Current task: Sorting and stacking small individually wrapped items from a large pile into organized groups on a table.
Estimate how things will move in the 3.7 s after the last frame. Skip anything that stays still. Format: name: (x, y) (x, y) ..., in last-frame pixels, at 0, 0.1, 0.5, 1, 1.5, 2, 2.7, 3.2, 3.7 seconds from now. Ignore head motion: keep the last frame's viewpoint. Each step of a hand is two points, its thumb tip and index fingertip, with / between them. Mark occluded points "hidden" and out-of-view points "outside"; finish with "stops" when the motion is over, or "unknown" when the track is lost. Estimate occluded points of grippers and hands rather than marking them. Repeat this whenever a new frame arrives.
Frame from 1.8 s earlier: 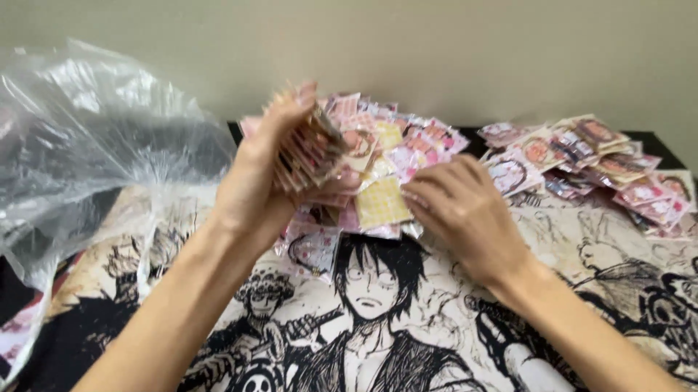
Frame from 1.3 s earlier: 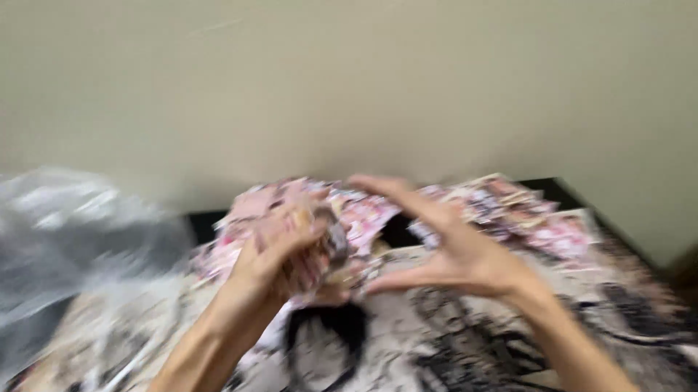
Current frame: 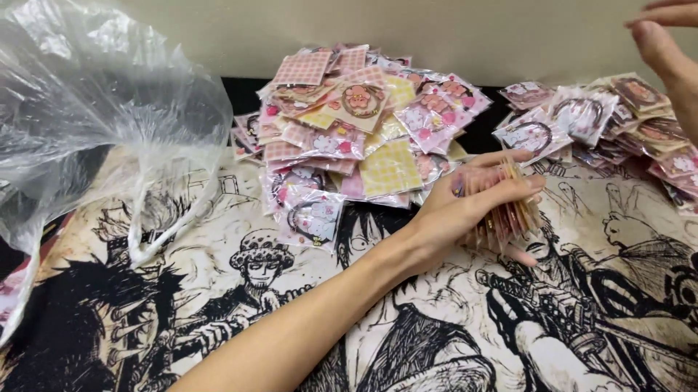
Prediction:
stack of wrapped hair tie packets: (502, 207) (502, 209) (490, 201) (492, 194) (492, 195) (478, 235) (495, 209) (488, 190) (484, 194)
cream flower hair tie packet: hidden hidden hidden hidden (524, 181) (682, 61) (656, 77) (632, 93) hidden
left hand: (534, 188)/(542, 165) (532, 187)/(543, 161) (520, 170)/(529, 173) (509, 168)/(527, 155) (504, 161)/(527, 168) (508, 195)/(510, 172) (515, 171)/(527, 158) (500, 154)/(514, 150) (494, 151)/(518, 156)
right hand: (631, 26)/(616, 25) (608, 51)/(592, 39) (513, 231)/(468, 127) (532, 224)/(480, 119) (555, 212)/(502, 120) (641, 84)/(668, 67) (639, 80)/(629, 47) (534, 216)/(481, 118) (556, 177)/(538, 94)

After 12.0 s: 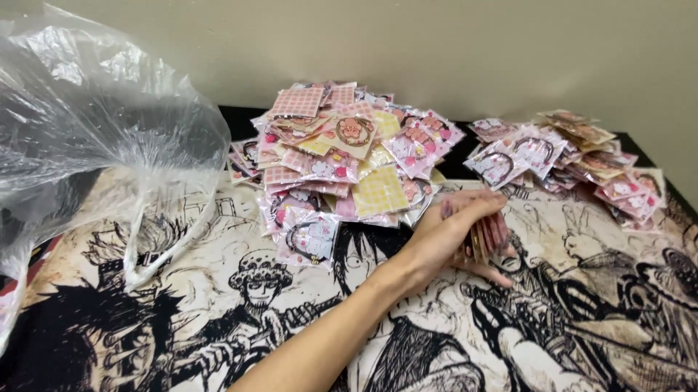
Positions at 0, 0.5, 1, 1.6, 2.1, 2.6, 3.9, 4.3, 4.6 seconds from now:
stack of wrapped hair tie packets: (482, 231) (476, 228) (472, 220) (469, 235) (465, 225) (460, 211) (481, 164) (471, 174) (464, 163)
pink hair tie packet: hidden hidden (499, 208) (563, 123) hidden hidden hidden hidden hidden
left hand: (511, 198)/(507, 201) (488, 195)/(502, 201) (486, 183)/(502, 191) (473, 190)/(496, 200) (474, 188)/(492, 201) (460, 175)/(467, 168) (497, 113)/(508, 115) (483, 110)/(516, 113) (481, 107)/(515, 114)

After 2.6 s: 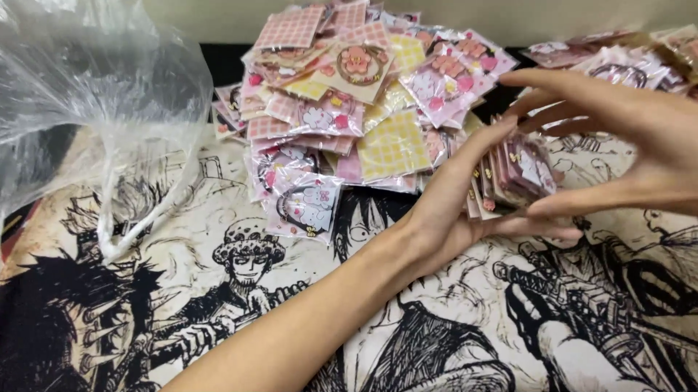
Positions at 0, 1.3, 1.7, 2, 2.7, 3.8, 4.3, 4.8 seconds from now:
stack of wrapped hair tie packets: (510, 172) (557, 104) (539, 121) (531, 104) (529, 68) (524, 101) (487, 81) (461, 99)
cream hair tie packet: hidden hidden hidden hidden hidden (545, 92) (510, 68) (580, 18)
left hand: (518, 123)/(525, 113) (612, 3)/(609, 22) (581, 3)/(630, 13) outside/(631, 13) outside/(588, 18) (574, 3)/(562, 58) outside/(537, 15) (471, 30)/(493, 58)
right hand: (545, 217)/(497, 76) (559, 177)/outside (503, 204)/outside (483, 201)/outside (556, 137)/outside (644, 32)/(652, 19) (522, 130)/(517, 11) (573, 61)/(585, 17)

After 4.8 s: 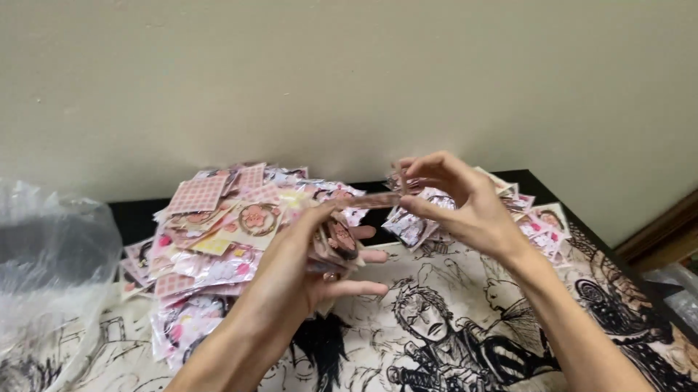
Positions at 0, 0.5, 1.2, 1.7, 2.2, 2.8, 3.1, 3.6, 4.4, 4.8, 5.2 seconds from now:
stack of wrapped hair tie packets: (336, 242) (333, 232) (329, 229) (348, 226) (347, 230) (356, 250) (342, 239) (352, 235) (346, 230) (347, 230) (349, 237)
cream hair tie packet: (399, 183) (442, 127) hidden hidden hidden hidden hidden hidden hidden hidden hidden
flower packet with black hair tie: hidden hidden hidden hidden (249, 307) (355, 274) (325, 283) (233, 327) (234, 322) (243, 321) (371, 198)
left hand: (331, 200)/(353, 210) (321, 194)/(343, 200) (323, 189)/(340, 200) (336, 194)/(370, 194) (333, 200)/(364, 205) (349, 217)/(342, 235) (335, 201)/(354, 220) (339, 193)/(389, 192) (311, 227)/(380, 188) (313, 223)/(375, 177) (327, 212)/(363, 197)
right hand: (402, 209)/(403, 181) (436, 165)/(438, 137) (409, 205)/(404, 174) (399, 238)/(375, 163) (398, 243)/(372, 188) (449, 176)/(454, 165) (413, 181)/(409, 145) (366, 287)/(341, 174) (402, 245)/(375, 158) (400, 246)/(369, 161) (402, 193)/(422, 164)

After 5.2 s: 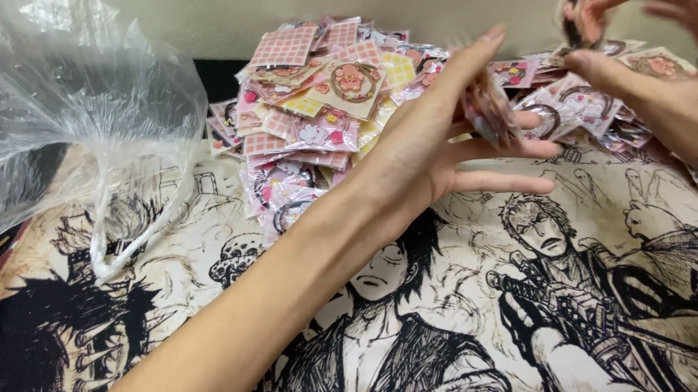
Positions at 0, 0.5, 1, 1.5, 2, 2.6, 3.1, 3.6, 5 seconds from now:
stack of wrapped hair tie packets: (491, 109) (489, 114) (476, 98) (461, 97) (464, 96) (478, 109) (471, 93) (444, 74) (468, 75)
flower packet with black hair tie: (574, 28) (585, 64) stops
pink bear and bunny packet: hidden (509, 109) (498, 95) (485, 92) (488, 85) (634, 1) hidden hidden hidden
bunny packet with brown hair tie: hidden hidden hidden hidden hidden (489, 103) (502, 98) (489, 70) hidden
left hand: (501, 44)/(508, 61) (502, 55)/(503, 89) (475, 48)/(505, 63) (461, 52)/(490, 72) (454, 74)/(485, 81) (475, 89)/(509, 129) (494, 95)/(474, 119) (466, 71)/(415, 91) (482, 87)/(472, 104)
right hand: (556, 68)/(583, 34) (610, 43)/(623, 19) (506, 159)/(499, 44) (506, 146)/(501, 50) (519, 126)/(507, 64) (633, 30)/(658, 13) (609, 37)/(624, 16) (518, 135)/(516, 41) (644, 5)/outside

